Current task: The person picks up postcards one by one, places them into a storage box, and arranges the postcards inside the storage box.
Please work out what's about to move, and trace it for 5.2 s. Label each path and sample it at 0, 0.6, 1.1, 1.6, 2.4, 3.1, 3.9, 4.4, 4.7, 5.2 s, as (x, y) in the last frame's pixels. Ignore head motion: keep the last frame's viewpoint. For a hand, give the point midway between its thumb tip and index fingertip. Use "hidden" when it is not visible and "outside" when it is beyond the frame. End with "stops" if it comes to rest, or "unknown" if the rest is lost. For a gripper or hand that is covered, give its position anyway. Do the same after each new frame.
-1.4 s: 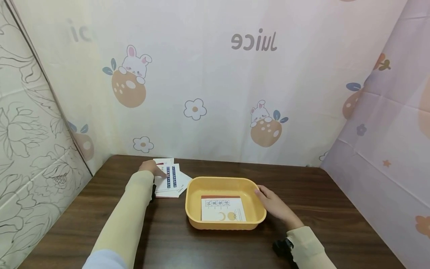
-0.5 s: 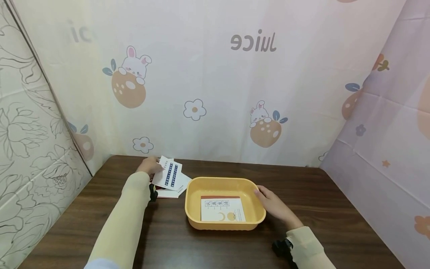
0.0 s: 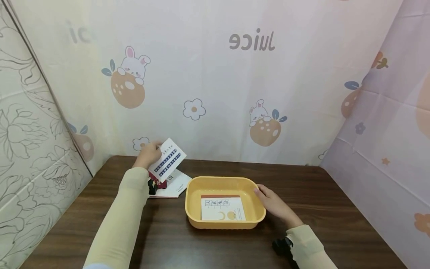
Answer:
white postcard with two blue text stripes: (167, 160) (172, 152) (182, 152) (203, 162) (222, 189) (223, 201) (224, 205) stops
left hand: (166, 146) (176, 135) (187, 136) (209, 147) (230, 174) (233, 187) (232, 198) (232, 202) (231, 201) (234, 198)

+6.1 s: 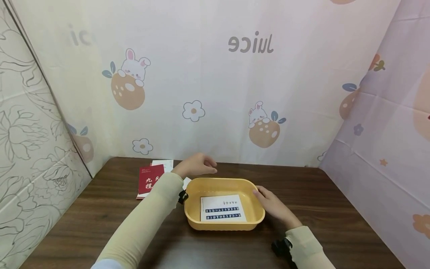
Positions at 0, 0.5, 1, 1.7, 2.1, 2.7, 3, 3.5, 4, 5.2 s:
red postcard with white calligraphy: (150, 179) (150, 179) (150, 179) (154, 181) (152, 179) (151, 179) (150, 179) (148, 179) (148, 179) (148, 164)
left hand: (222, 171) (204, 168) (190, 165) (169, 168) (158, 173) (147, 179) (147, 180) (144, 179) (146, 179) (147, 156)

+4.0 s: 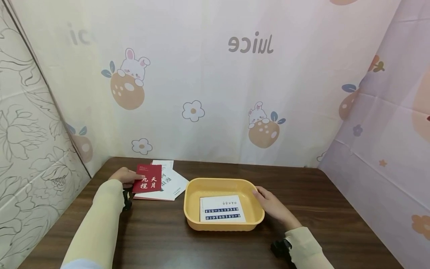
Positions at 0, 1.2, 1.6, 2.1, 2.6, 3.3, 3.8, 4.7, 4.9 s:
red postcard with white calligraphy: (147, 179) (148, 164) (156, 158) (163, 154) (175, 159) (204, 171) (215, 184) (220, 195) (220, 198)
left hand: (145, 179) (146, 156) (155, 147) (163, 143) (177, 146) (208, 157) (220, 171) (227, 183) (227, 186)

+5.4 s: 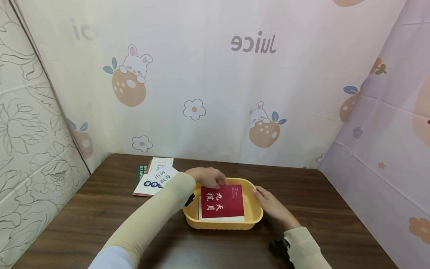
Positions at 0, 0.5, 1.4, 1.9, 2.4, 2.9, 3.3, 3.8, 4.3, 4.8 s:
left hand: (229, 189) (229, 194) (227, 200) (226, 200) (226, 199) (227, 192) (222, 183) (203, 172) (186, 178) (163, 181)

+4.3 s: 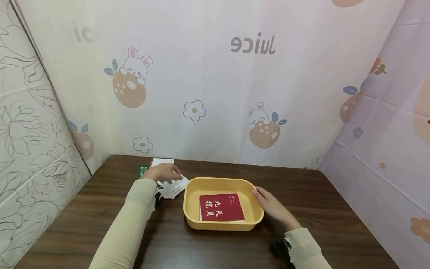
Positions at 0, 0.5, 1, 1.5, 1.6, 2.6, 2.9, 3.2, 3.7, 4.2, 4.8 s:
white postcard with black calligraphy: (173, 185) (170, 181) (171, 181) (169, 182) (169, 182) (168, 181) (167, 182) (167, 182) (168, 181) (168, 179) (170, 171)
left hand: (187, 179) (164, 182) (167, 182) (168, 184) (167, 184) (169, 181) (171, 182) (171, 182) (169, 175) (168, 168) (170, 158)

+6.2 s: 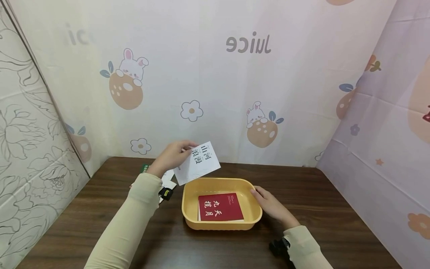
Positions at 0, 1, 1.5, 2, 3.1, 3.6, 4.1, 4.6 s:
white postcard with black calligraphy: (196, 163) (214, 182) (219, 192) (221, 198) (222, 207) stops
left hand: (201, 149) (224, 169) (229, 180) (230, 186) (229, 200) (229, 200) (230, 201) (234, 201)

